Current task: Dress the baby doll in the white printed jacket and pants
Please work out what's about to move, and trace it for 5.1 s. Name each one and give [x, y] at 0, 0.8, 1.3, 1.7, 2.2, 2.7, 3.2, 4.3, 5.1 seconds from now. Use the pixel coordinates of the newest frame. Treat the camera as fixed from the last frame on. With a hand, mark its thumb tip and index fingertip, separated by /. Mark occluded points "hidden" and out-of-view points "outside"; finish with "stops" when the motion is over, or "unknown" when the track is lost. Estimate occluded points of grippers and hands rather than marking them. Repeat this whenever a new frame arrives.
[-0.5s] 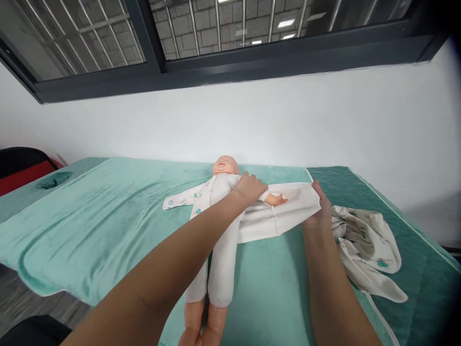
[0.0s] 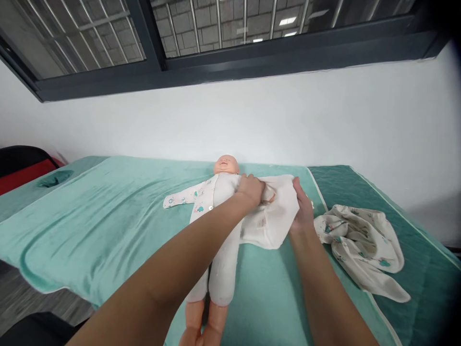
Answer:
white printed baby jacket: [267, 213] [228, 209] [223, 211] [219, 209] [225, 207] [224, 209] [220, 209] [232, 199] [235, 199]
baby doll: [223, 207] [223, 227] [223, 227] [223, 227] [223, 227] [223, 227] [223, 227] [239, 214] [240, 216]
left hand: [259, 199]/[260, 192] [241, 181]/[245, 174] [207, 194]/[214, 190] [192, 253]/[195, 239] [202, 245]/[207, 237] [190, 247]/[192, 243] [185, 246]/[190, 240] [215, 189]/[226, 189] [183, 184]/[184, 181]
right hand: [295, 177]/[269, 180] [235, 214]/[229, 198] [233, 212]/[230, 198] [244, 244]/[247, 221] [258, 241]/[259, 232] [264, 247]/[267, 234] [257, 251]/[251, 235] [260, 191]/[249, 192] [295, 186]/[292, 181]

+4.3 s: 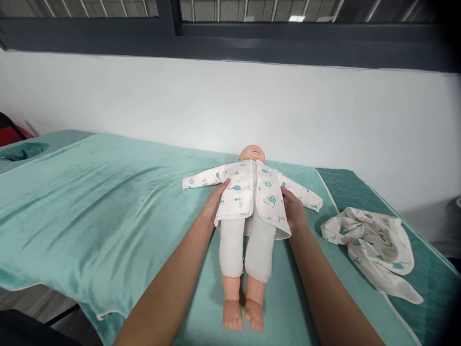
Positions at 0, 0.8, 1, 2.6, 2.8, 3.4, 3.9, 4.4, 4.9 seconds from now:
white printed baby jacket: [249, 192] [248, 192] [249, 193] [248, 194] [248, 193] [247, 193] [247, 194] [247, 190] [244, 183]
left hand: [232, 180]/[240, 181] [191, 171]/[192, 169] [189, 172]/[189, 169] unknown
right hand: [279, 186]/[266, 186] [311, 184]/[308, 179] [313, 184]/[311, 179] [299, 186]/[304, 180] [301, 186]/[305, 181] [300, 186]/[304, 182] [290, 184]/[290, 177] [258, 204]/[257, 184] [257, 210]/[254, 191]

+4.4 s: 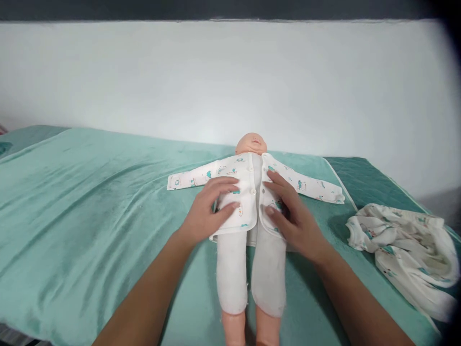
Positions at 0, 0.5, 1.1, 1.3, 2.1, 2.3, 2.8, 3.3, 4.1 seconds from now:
white printed baby jacket: [248, 190] [244, 181] [267, 184] [275, 185] [287, 194] stops
left hand: [238, 205]/[242, 192] [234, 212]/[246, 203] [209, 193]/[209, 177] [204, 199]/[205, 178] [195, 180]/[192, 177] [190, 181]/[189, 178] [190, 184]/[184, 178] [190, 182]/[187, 177] [202, 242]/[205, 236]
right hand: [264, 211]/[262, 185] [263, 218]/[259, 194] [272, 211]/[280, 216] [300, 192]/[304, 201] [336, 189]/[334, 189] [343, 191]/[345, 190] [345, 193]/[356, 192] [341, 190]/[347, 188] [369, 261]/[366, 241]

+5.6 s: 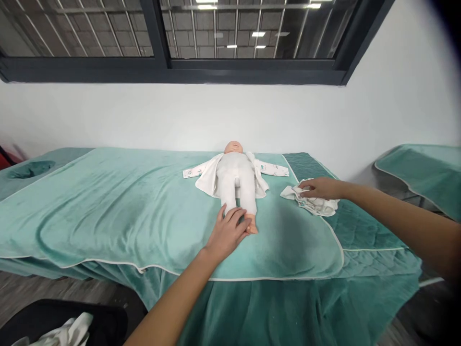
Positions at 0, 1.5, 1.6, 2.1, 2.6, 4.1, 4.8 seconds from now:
white printed baby pants: [314, 200] [246, 208] [244, 227] [246, 218] [246, 212] [236, 203] [243, 205]
left hand: [249, 232]/[251, 222] [259, 144]/[256, 149] [269, 183]/[267, 173] [255, 174]/[254, 179] [244, 164]/[253, 164] [236, 177]/[249, 186] [252, 188]/[265, 203]
right hand: [301, 194]/[299, 192] [259, 151]/[254, 163] [270, 137]/[265, 153] [255, 168]/[250, 175] [248, 190]/[236, 193] [249, 182]/[240, 181] [267, 179]/[251, 179]

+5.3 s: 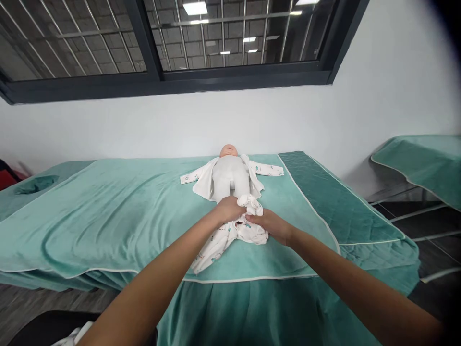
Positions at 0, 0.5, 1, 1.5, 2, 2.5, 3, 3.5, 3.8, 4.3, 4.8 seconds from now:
white printed baby pants: [234, 228] [234, 234] [235, 220] [232, 210] [225, 208] [225, 206] [226, 208] [234, 206] [228, 207] [233, 203] [234, 201]
left hand: [250, 212]/[246, 214] [255, 221]/[251, 221] [246, 208]/[247, 200] [236, 193]/[237, 188] [229, 185]/[228, 179] [228, 184]/[230, 186] [227, 184]/[227, 187] [232, 191]/[234, 189] [227, 184]/[233, 187] stops
right hand: [245, 217]/[240, 215] [251, 220]/[247, 213] [257, 208]/[257, 207] [253, 196]/[252, 194] [227, 191]/[226, 189] [227, 199]/[231, 199] [225, 201]/[224, 198] [230, 186]/[231, 186] [228, 199]/[225, 199] [230, 186]/[225, 188] [233, 189]/[226, 187]

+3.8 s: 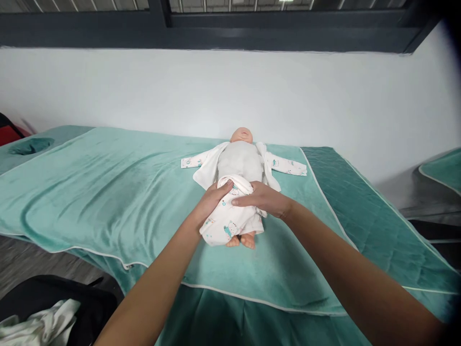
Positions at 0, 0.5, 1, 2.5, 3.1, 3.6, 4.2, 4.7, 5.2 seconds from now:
white printed baby pants: [232, 211] [239, 206] [241, 204] [241, 241] [236, 237] [235, 232] [230, 232] [229, 219] [230, 219]
left hand: [235, 181]/[242, 184] [235, 183]/[241, 182] [236, 182]/[244, 184] [236, 249]/[230, 235] [226, 241]/[227, 238] [221, 231]/[218, 227] [220, 238]/[215, 232] [211, 215]/[216, 207] [208, 223]/[208, 216]
right hand: [233, 202]/[229, 199] [239, 185]/[231, 185] [242, 188]/[233, 183] [236, 217]/[234, 217] [231, 220]/[240, 219] [234, 224]/[234, 220] [234, 235]/[240, 226] [236, 215]/[239, 213] [236, 211]/[235, 210]

